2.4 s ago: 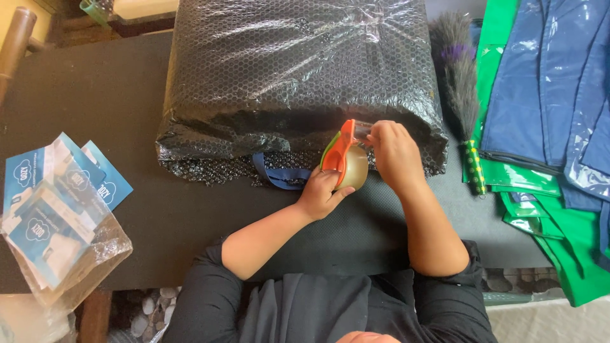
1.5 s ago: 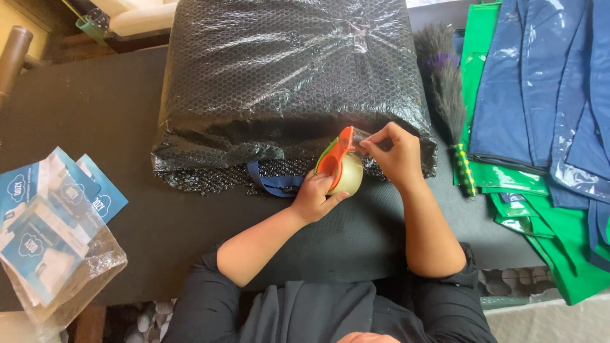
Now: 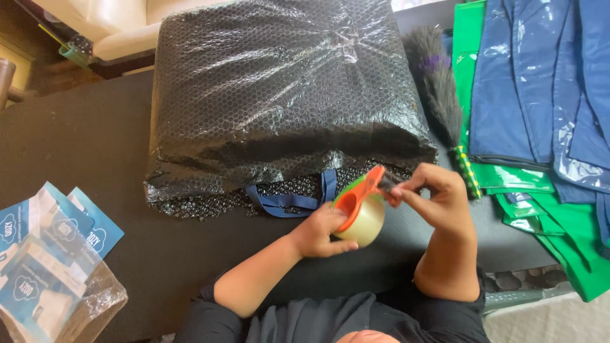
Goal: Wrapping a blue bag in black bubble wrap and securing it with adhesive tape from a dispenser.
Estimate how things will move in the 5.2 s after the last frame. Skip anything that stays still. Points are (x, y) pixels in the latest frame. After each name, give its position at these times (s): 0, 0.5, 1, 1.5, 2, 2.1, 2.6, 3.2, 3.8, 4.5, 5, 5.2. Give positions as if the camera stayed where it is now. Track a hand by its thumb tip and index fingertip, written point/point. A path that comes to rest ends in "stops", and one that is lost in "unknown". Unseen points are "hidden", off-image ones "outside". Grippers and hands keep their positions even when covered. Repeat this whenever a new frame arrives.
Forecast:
orange tape dispenser with clear tape roll: (363, 208) (375, 221) (375, 221) (375, 215) (376, 218) (376, 218) (377, 212) (374, 216) stops
left hand: (358, 242)/(345, 227) (368, 258)/(352, 242) (367, 254)/(359, 243) (365, 246)/(358, 240) (365, 256)/(367, 240) (365, 256)/(371, 238) (370, 241)/(362, 222) (362, 241)/(360, 231) (359, 250)/(352, 239) (365, 236)/(357, 236) (358, 240)/(353, 236) (358, 242)/(348, 238)
right hand: (388, 190)/(397, 193) (396, 225)/(402, 227) (381, 238)/(381, 248) (382, 238)/(380, 248) (403, 227)/(413, 231) (395, 233)/(408, 235) (376, 245)/(380, 259) (396, 238)/(407, 245) (440, 196)/(448, 203) (415, 219)/(421, 228) (443, 192)/(460, 201) (434, 183)/(447, 190)

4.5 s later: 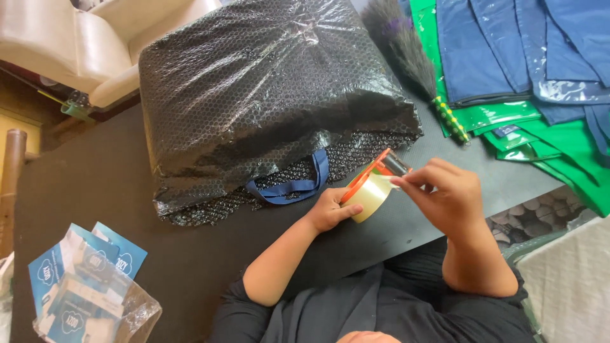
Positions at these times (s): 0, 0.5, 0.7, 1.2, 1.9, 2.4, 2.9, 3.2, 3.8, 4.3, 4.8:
short strip of clear tape: hidden hidden hidden hidden (447, 169) (572, 197) (554, 196) (552, 194) stops
left hand: (363, 205)/(356, 208) (358, 211)/(354, 210) (360, 214)/(350, 212) (365, 219)/(357, 217) (364, 220)/(358, 217) (365, 218)/(348, 218) (366, 220)/(350, 218) (366, 218)/(359, 215) (366, 222)/(361, 213) (368, 227)/(357, 218) (368, 224)/(355, 218)
right hand: (398, 173)/(405, 179) (420, 142)/(438, 147) (416, 138)/(430, 143) (402, 143)/(415, 148) (452, 156)/(464, 162) (576, 191)/(584, 209) (551, 189)/(557, 207) (542, 186)/(546, 205) (550, 184)/(572, 190) (401, 181)/(410, 178) (395, 190)/(407, 197)

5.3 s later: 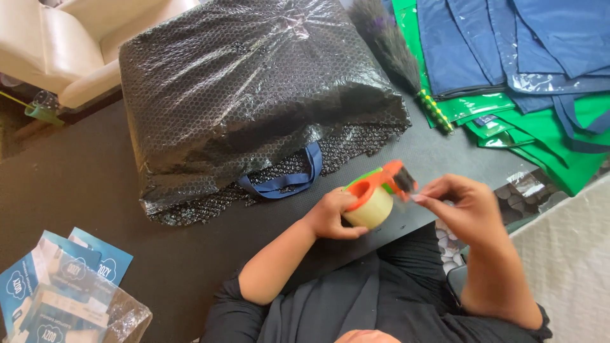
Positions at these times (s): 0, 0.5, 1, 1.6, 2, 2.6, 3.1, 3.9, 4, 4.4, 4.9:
short strip of clear tape: hidden hidden hidden hidden (452, 182) (499, 186) (497, 187) (504, 192) (504, 192) (500, 190) (496, 187)
left hand: (365, 229)/(348, 216) (365, 222)/(344, 215) (360, 219)/(352, 215) (362, 214)/(353, 213) (360, 216)/(352, 215) stops
right hand: (415, 199)/(425, 200) (449, 168)/(461, 171) (422, 156)/(436, 162) (404, 170)/(414, 176) (455, 172)/(464, 182) (500, 181)/(502, 203) (494, 185)/(498, 207) (491, 182)/(510, 178) (491, 183)/(505, 181) (495, 185)/(496, 186) (504, 198)/(502, 191)

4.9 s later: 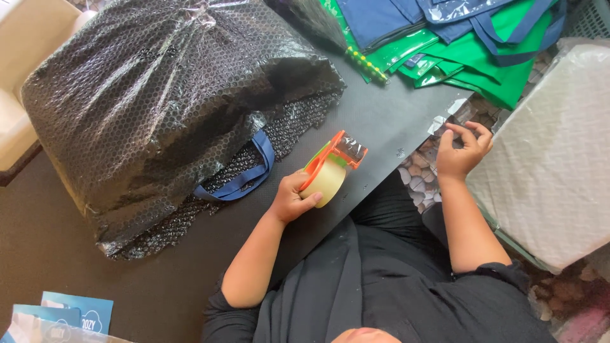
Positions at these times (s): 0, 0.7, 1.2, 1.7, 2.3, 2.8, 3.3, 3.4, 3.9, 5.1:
right hand: (450, 134)/(447, 129) (452, 135)/(462, 137) (457, 134)/(472, 137) (469, 127)/(460, 112) (430, 137)/(437, 131) (429, 130)/(439, 127) (433, 132)/(444, 131) (433, 132)/(443, 132) (433, 132)/(441, 132) (446, 131)/(445, 130)

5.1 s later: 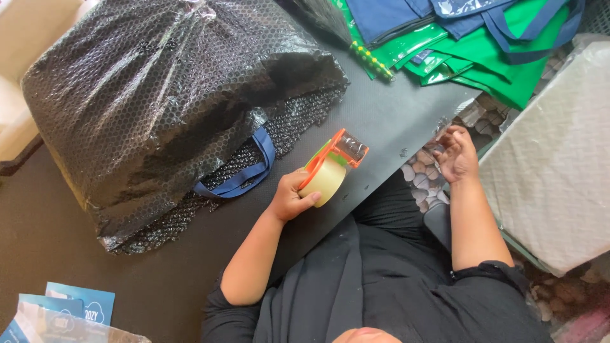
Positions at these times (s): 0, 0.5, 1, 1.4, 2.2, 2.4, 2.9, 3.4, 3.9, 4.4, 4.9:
left hand: (319, 194)/(316, 191) (319, 195)/(316, 191) (318, 195)/(316, 191) (319, 195)/(316, 192) (319, 198)/(315, 195) (320, 199)/(316, 196) (334, 208)/(320, 200) (329, 211)/(318, 199) (323, 202)/(315, 198) (324, 204)/(315, 198) (321, 194)/(313, 194)
right hand: (453, 130)/(452, 129) (446, 129)/(448, 131) (455, 140)/(450, 141) (459, 136)/(452, 138) (381, 145)/(392, 134) (353, 155)/(359, 143) (354, 153)/(359, 159) (351, 163)/(358, 163) (385, 135)/(394, 134) (365, 128)/(378, 131) (361, 146)/(374, 147)

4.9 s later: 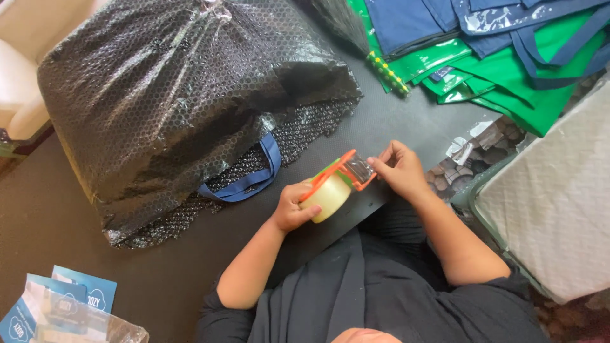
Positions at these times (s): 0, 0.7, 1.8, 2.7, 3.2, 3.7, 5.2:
left hand: (324, 209)/(317, 206) (324, 211)/(320, 209) (325, 210)/(321, 207) (323, 213)/(319, 209) (326, 222)/(320, 215) (331, 229)/(320, 218) (326, 221)/(320, 213)
right hand: (370, 160)/(383, 162) (446, 166)/(458, 180) (437, 161)/(449, 176) (400, 183)/(422, 171) (362, 183)/(376, 170) (364, 179)/(371, 182) (378, 192)/(389, 193)

